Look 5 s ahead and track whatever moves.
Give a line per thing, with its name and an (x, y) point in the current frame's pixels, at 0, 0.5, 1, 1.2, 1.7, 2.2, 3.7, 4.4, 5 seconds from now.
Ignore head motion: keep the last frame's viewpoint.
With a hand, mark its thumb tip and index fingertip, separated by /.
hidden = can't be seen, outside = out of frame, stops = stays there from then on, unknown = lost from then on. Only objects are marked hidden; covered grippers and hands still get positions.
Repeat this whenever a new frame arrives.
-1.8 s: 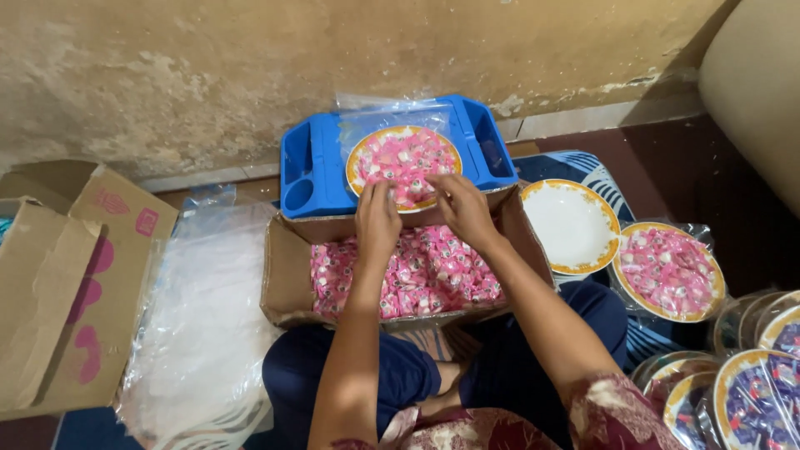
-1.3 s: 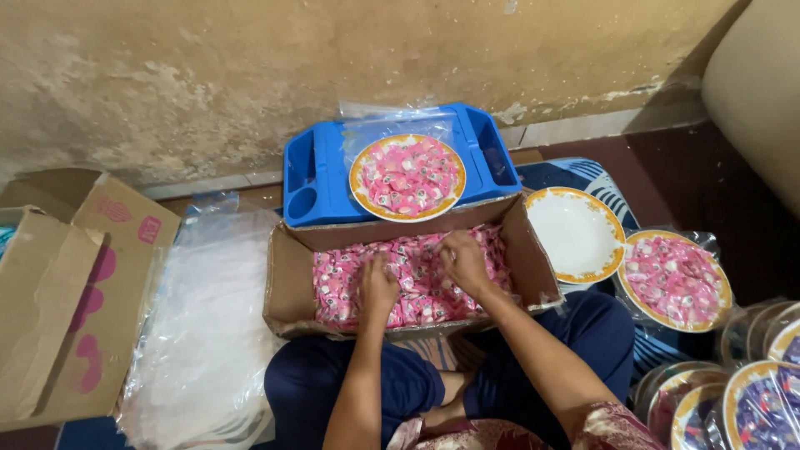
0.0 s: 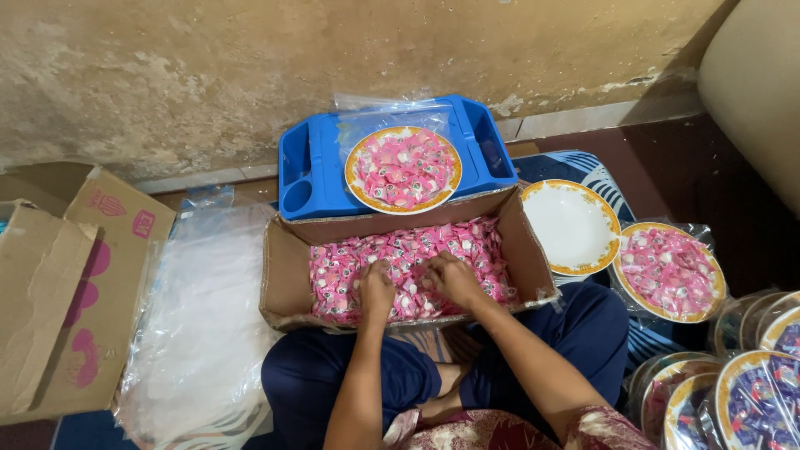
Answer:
left hand: (385, 277)/(389, 268) (389, 192)/(394, 176) (378, 261)/(383, 251) (383, 262)/(387, 253) (385, 267)/(390, 258) (405, 301)/(409, 281) (373, 182)/(376, 174) (407, 300)/(409, 288) (389, 282)/(395, 277)
right hand: (430, 274)/(429, 271) (416, 184)/(408, 170) (382, 190)/(380, 178) (383, 192)/(383, 185) (401, 186)/(393, 176) (436, 305)/(432, 282) (449, 191)/(442, 184) (442, 302)/(432, 288) (440, 260)/(431, 250)

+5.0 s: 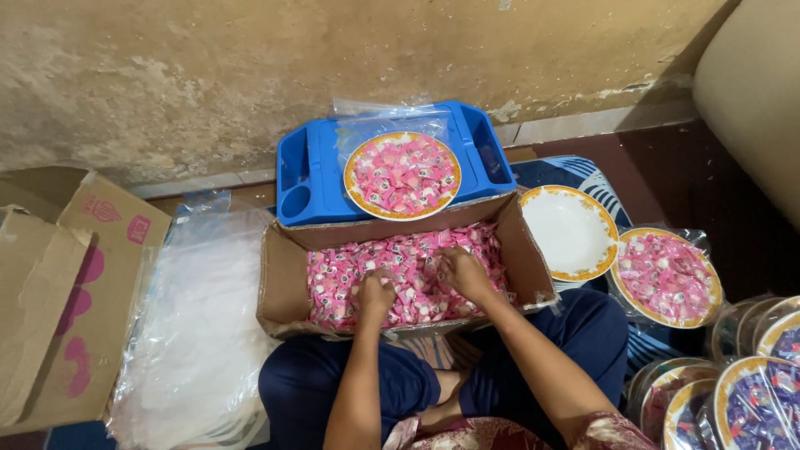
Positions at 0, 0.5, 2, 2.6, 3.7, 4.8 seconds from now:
orange-rimmed plate of pink candies: (402, 176) (402, 176) (403, 170) (398, 171) (396, 151) (406, 156)
clear plastic bag: (392, 135) (392, 135) (392, 135) (392, 135) (395, 141) (400, 164)
left hand: (389, 287)/(396, 283) (385, 192)/(389, 166) (360, 173)/(361, 171) (357, 176)/(354, 169) (354, 184)/(345, 173) (358, 217)/(363, 203)
right hand: (441, 266)/(432, 255) (413, 182)/(414, 169) (379, 185)/(378, 174) (433, 158)/(433, 145) (450, 165)/(459, 151) (434, 185)/(449, 176)

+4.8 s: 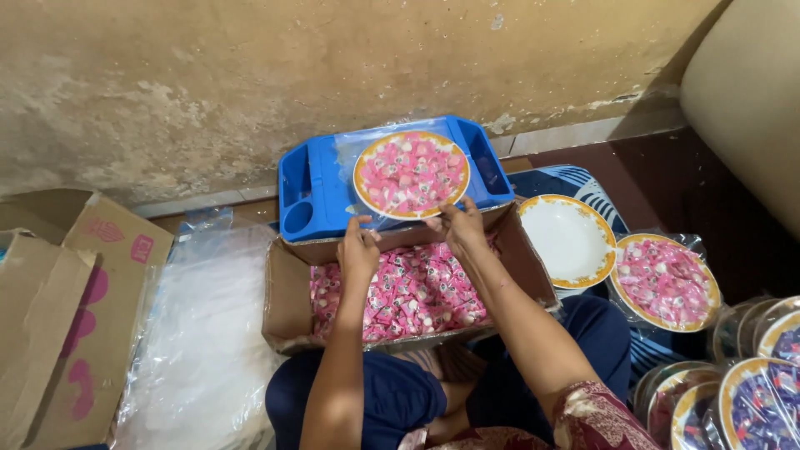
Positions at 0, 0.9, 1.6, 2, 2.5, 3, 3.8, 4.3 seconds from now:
orange-rimmed plate of pink candies: (411, 175) (409, 178) (415, 183) (419, 193) (419, 193) (413, 197) (413, 187) (411, 186)
clear plastic bag: (405, 183) (415, 226) (426, 225) (432, 236) (430, 235) (421, 231) (415, 205) (414, 203)
left hand: (367, 237)/(371, 223) (386, 306)/(389, 301) (361, 201)/(353, 199) (380, 211)/(378, 212) (400, 244)/(392, 238) (390, 259)/(390, 249) (377, 217)/(378, 227) (378, 221)/(380, 228)
right hand: (440, 203)/(454, 193) (433, 221)/(441, 202) (475, 181)/(477, 171) (470, 191)/(469, 194) (462, 215)/(458, 215) (470, 240)/(471, 234) (465, 203)/(466, 214) (452, 197)/(456, 207)

